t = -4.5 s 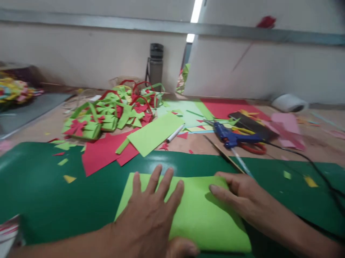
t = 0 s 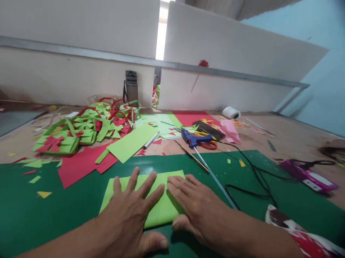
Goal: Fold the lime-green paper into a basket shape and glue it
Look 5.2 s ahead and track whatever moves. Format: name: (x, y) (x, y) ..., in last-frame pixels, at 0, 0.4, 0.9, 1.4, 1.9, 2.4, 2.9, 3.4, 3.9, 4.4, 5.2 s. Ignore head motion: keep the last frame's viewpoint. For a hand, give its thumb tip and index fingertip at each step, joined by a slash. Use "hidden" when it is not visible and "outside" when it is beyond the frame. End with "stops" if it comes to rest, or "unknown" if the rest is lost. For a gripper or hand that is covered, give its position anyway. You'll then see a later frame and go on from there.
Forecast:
folded lime-green paper sheet: (159, 202) (161, 200) (165, 198) (152, 197) (146, 198) (155, 198) (151, 196) (153, 198) (154, 198) (156, 197) (153, 185)
right hand: (172, 215)/(167, 186) (175, 219)/(173, 182) (177, 197)/(174, 174) (162, 236)/(163, 187) (162, 241)/(163, 186) (163, 239)/(164, 187) (166, 246)/(158, 191) outside/(164, 210) outside/(178, 216) (205, 255)/(188, 212) (190, 241)/(178, 200)

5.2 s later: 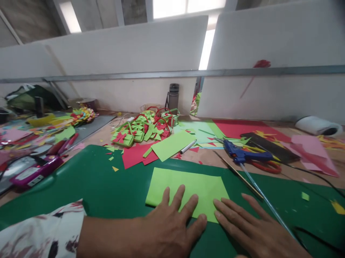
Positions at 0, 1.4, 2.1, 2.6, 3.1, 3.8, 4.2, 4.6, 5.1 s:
folded lime-green paper sheet: (189, 190) (190, 197) (186, 187) (189, 190) (190, 191) (197, 189) (201, 192) (193, 194) (189, 193)
left hand: (197, 255)/(207, 218) (173, 240)/(179, 221) (193, 235)/(187, 233) (191, 234)/(188, 236) (188, 231)/(182, 238) (203, 213)/(192, 223) (207, 221)/(194, 225) (184, 215)/(172, 219) (155, 210)/(140, 213)
right hand: outside/(215, 216) (225, 256)/(217, 231) (197, 219)/(210, 225) (216, 223)/(231, 232) (250, 224)/(271, 235) (223, 228)/(227, 231) (222, 227)/(225, 230) (223, 227)/(226, 230) (223, 226)/(230, 233)

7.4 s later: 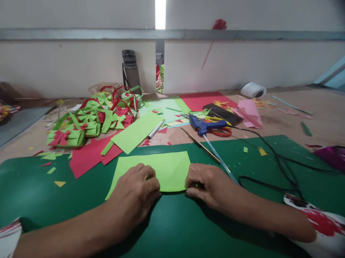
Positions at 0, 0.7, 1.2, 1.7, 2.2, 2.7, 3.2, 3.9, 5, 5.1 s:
left hand: (159, 185)/(154, 197) (159, 179)/(153, 192) (157, 180)/(153, 189) (156, 177)/(153, 189) (155, 178)/(153, 188) (156, 184)/(157, 194) (159, 183)/(155, 195) (157, 179)/(153, 189) (159, 186)/(178, 187) (160, 186)/(178, 188)
right hand: (188, 190)/(192, 193) (187, 178)/(196, 190) (187, 178)/(195, 187) (188, 179)/(196, 186) (188, 178)/(195, 186) (192, 183)/(197, 189) (187, 184)/(192, 192) (189, 178)/(197, 189) (194, 180)/(195, 185) (193, 178)/(193, 186)

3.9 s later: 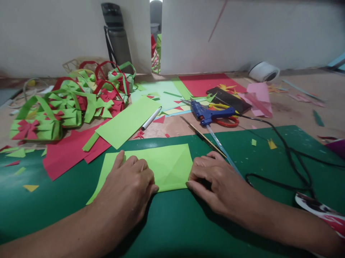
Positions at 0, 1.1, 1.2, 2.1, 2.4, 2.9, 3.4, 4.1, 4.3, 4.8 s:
left hand: (153, 181)/(148, 191) (155, 187)/(177, 189) (156, 188)/(177, 190) (154, 188)/(163, 195) (155, 188)/(163, 195) (154, 189)/(177, 192) (146, 198)/(161, 197) (149, 203)/(160, 194) (135, 196)/(140, 193) (126, 194)/(121, 202)
right hand: (190, 178)/(200, 191) (195, 179)/(197, 187) (194, 178)/(195, 187) (207, 193)/(188, 191) (223, 194)/(202, 190) (215, 191)/(188, 191) (195, 187)/(188, 197) (179, 179)/(187, 183) (182, 178)/(188, 184) (182, 188)/(186, 189)

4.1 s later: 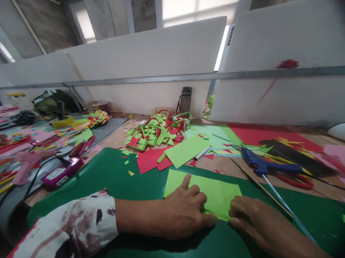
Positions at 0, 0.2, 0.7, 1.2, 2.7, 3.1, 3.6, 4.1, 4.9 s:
folded lime-green paper sheet: (208, 193) (205, 194) (201, 193) (201, 191) (199, 188) (198, 189) (198, 189) (199, 190) (199, 192)
left hand: (204, 220)/(213, 219) (191, 210)/(196, 209) (184, 206)/(181, 209) (175, 201)/(174, 203) (171, 190)/(167, 194) (171, 189)/(167, 194) (170, 188)/(181, 185) (177, 200)/(201, 208) (172, 204)/(186, 201)
right hand: (230, 218)/(240, 227) (234, 218)/(241, 228) (236, 225)/(241, 228) (213, 214)/(217, 220) (208, 206)/(216, 216) (208, 206)/(216, 216) (209, 207)/(214, 211) (211, 207)/(212, 209) (210, 212)/(212, 211)

